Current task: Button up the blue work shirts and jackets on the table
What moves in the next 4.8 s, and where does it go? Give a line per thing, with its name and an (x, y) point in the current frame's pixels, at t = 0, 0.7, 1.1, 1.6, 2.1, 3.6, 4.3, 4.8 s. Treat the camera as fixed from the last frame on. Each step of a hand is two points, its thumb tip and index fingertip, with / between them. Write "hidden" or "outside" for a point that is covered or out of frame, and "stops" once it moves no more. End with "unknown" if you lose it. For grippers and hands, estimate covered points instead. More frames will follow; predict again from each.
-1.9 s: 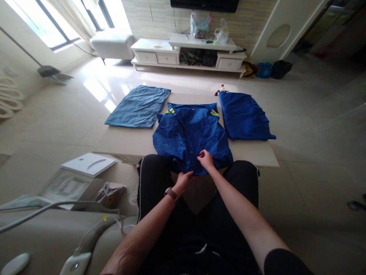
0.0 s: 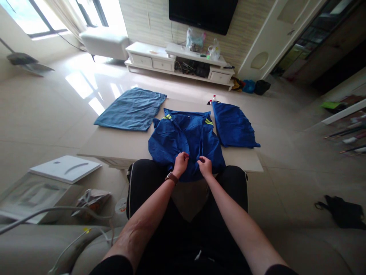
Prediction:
left hand: (187, 158)/(189, 157) (189, 160)/(192, 160) (190, 160)/(193, 159) (195, 158)/(193, 158) (194, 160)/(192, 156) (191, 156)/(193, 155) (191, 158)/(193, 158) (191, 159)/(193, 158)

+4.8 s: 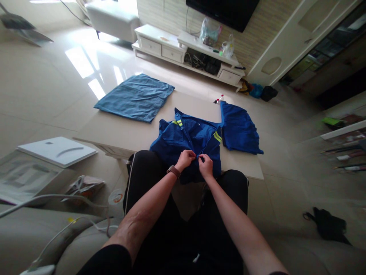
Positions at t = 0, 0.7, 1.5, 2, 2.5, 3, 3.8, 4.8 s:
dark blue work shirt with yellow reflective stripes: (189, 147) (189, 147) (190, 147) (191, 145) (186, 146) (184, 147) (186, 148) (186, 139)
left hand: (194, 159)/(196, 158) (197, 157)/(197, 157) (188, 144)/(188, 141) (182, 125)/(181, 121) (193, 130)/(194, 124) (188, 139)/(188, 137) unknown
right hand: (200, 157)/(197, 158) (198, 158)/(197, 159) (207, 147)/(211, 147) (211, 140)/(216, 137) (200, 131)/(204, 130) (193, 139)/(192, 139) (215, 138)/(217, 134) (198, 137)/(198, 135)

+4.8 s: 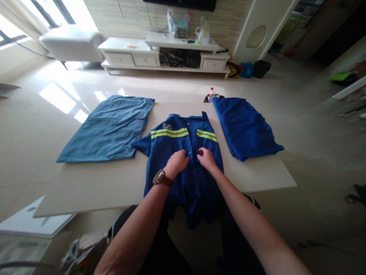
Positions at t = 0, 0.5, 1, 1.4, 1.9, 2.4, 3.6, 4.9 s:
dark blue work shirt with yellow reflective stripes: (184, 163) (185, 163) (187, 162) (187, 164) (189, 163) stops
left hand: (187, 159)/(187, 156) (189, 156)/(191, 155) (190, 154)/(195, 155) (195, 155)/(199, 154) (195, 154)/(198, 153) (205, 152)/(200, 154) (199, 151)/(193, 144) (205, 164)/(200, 156)
right hand: (198, 156)/(198, 153) (201, 155)/(196, 154) (199, 151)/(197, 151) (202, 155)/(200, 153) (201, 151)/(200, 152) (201, 155)/(200, 156) (200, 147)/(201, 149) (205, 147)/(204, 145)

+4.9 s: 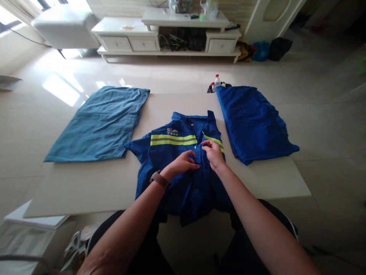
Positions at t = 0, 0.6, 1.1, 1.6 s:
left hand: (201, 168)/(196, 157) (196, 159)/(190, 147) (196, 159)/(192, 151) (199, 169)/(196, 163)
right hand: (202, 148)/(202, 144) (193, 153)/(196, 153) (195, 152)/(195, 151) (204, 152)/(199, 149)

